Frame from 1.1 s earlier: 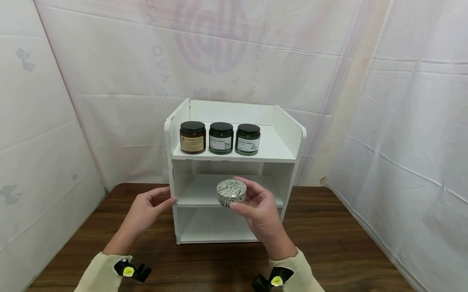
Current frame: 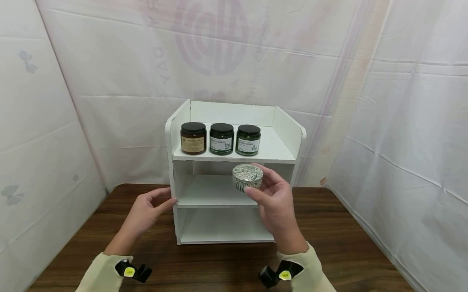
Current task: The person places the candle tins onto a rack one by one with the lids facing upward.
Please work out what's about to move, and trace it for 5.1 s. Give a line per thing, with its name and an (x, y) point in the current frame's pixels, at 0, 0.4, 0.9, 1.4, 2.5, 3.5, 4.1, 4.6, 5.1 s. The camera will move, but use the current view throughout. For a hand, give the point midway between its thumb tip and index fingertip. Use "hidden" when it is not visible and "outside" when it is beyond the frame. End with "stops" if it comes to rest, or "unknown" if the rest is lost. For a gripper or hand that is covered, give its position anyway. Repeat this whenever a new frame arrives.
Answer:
round leaf-patterned candle tin: (247, 177) (253, 171) (260, 164) (267, 159) (269, 151) (273, 149) (273, 148) (273, 147) hidden
right hand: (243, 177) (249, 172) (258, 166) (263, 158) (266, 148) (271, 150) (267, 145) (267, 144) unknown

